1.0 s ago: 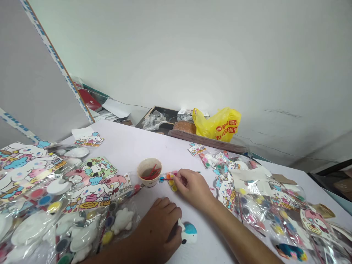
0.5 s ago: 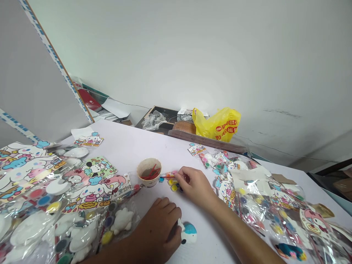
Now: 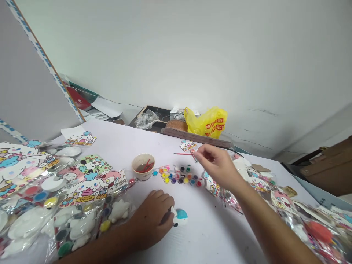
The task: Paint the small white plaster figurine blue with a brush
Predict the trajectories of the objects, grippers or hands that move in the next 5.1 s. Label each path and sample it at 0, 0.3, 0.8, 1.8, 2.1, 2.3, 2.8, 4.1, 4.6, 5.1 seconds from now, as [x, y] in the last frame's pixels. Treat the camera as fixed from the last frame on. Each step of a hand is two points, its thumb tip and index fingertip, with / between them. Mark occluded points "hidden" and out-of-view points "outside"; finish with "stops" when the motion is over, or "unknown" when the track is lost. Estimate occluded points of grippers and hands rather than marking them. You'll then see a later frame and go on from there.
thin red paintbrush: [189, 154] [208, 194] [203, 221] [201, 221] [201, 221] [203, 220] [202, 221] [226, 211] [219, 210] [216, 207]
left hand: [169, 214]/[169, 217] [169, 214]/[170, 220] [171, 216]/[169, 220] [172, 216]/[169, 221] [171, 216]/[169, 220] [171, 216]/[169, 221] [171, 216]/[168, 221] [171, 216]/[175, 209] [174, 228]/[178, 205] [174, 227]/[179, 209]
right hand: [195, 152]/[201, 161] [220, 197]/[222, 206] [212, 218]/[215, 232] [209, 220]/[212, 232] [210, 220]/[213, 232] [211, 219]/[215, 232] [210, 220]/[214, 233] [234, 208]/[230, 230] [226, 211]/[222, 221] [223, 208]/[221, 221]

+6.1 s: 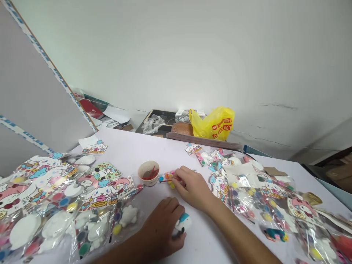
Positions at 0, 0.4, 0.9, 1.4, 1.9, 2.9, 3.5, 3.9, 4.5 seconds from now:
small white and blue plaster figurine: [181, 222] [183, 224] [183, 224] [183, 224] [184, 224] [184, 224] [181, 216] [183, 215] [183, 218]
thin red paintbrush: [171, 180] [171, 177] [170, 176] [170, 176] [170, 177] [169, 176] [180, 173] [213, 217] [203, 218]
left hand: [179, 234]/[183, 222] [182, 237]/[183, 222] [182, 236]/[182, 223] [183, 238]/[182, 222] [183, 240]/[183, 222] [183, 238]/[182, 223] [178, 229]/[182, 214] [178, 225]/[185, 214] [178, 225]/[184, 215]
right hand: [175, 179]/[177, 184] [174, 178]/[173, 179] [172, 178]/[172, 180] [170, 179]/[170, 179] [170, 180]/[170, 181] [170, 177]/[169, 179] [187, 170]/[190, 174] [222, 210]/[220, 223] [212, 213]/[211, 226]

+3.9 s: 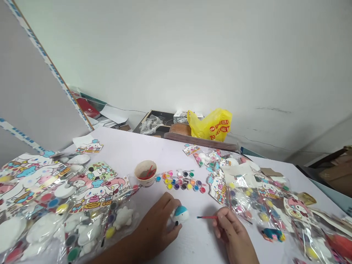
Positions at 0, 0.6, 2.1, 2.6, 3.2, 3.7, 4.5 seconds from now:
thin red paintbrush: [210, 217] [201, 219] stops
right hand: [220, 210]/[218, 223] [209, 214]/[208, 227] [209, 216]/[210, 230] [210, 215]/[213, 231] [210, 215]/[212, 231] [210, 216]/[212, 231] [208, 215]/[209, 230]

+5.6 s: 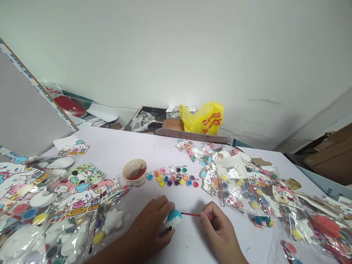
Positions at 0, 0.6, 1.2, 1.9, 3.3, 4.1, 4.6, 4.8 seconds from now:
thin red paintbrush: [195, 215] [193, 217] [170, 184] [156, 173] [158, 174] [158, 172] [185, 170] [198, 207]
left hand: [168, 231]/[174, 217] [168, 231]/[174, 218] [169, 233]/[173, 219] [173, 236]/[174, 219] [171, 234]/[174, 219] [172, 235]/[174, 220] [169, 229]/[173, 216] [169, 227]/[173, 214]
right hand: [200, 211]/[203, 224] [199, 212]/[202, 224] [174, 183]/[176, 188] [156, 171]/[159, 177] [158, 171]/[160, 176] [161, 168]/[164, 173] [191, 169]/[193, 176] [205, 204]/[205, 211]

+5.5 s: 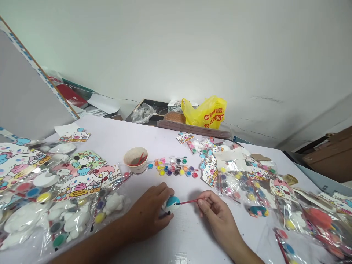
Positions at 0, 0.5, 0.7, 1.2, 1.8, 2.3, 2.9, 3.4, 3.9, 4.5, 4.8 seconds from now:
thin red paintbrush: [191, 201] [192, 200] [191, 200] [190, 200] [192, 200] [192, 200] [193, 200] [193, 200] [194, 200] [196, 198] [170, 163]
right hand: [198, 197]/[197, 203] [198, 198]/[197, 203] [198, 199]/[197, 204] [197, 197]/[196, 202] [199, 198]/[198, 203] [198, 198]/[198, 204] [199, 197]/[198, 204] [200, 197]/[199, 205] [202, 196]/[200, 204] [204, 191]/[206, 205] [172, 164]/[178, 173]

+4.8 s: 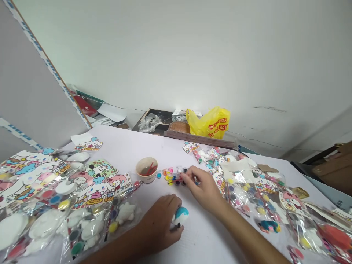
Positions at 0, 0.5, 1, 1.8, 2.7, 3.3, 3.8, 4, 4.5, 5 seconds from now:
thin red paintbrush: [180, 174] [166, 172] [167, 170] [168, 171] [203, 211] [200, 212] [200, 213] [202, 212] [201, 212] [203, 210]
right hand: [182, 174]/[188, 184] [167, 169]/[171, 175] [169, 165]/[174, 174] [170, 164]/[174, 174] [210, 207]/[212, 219] stops

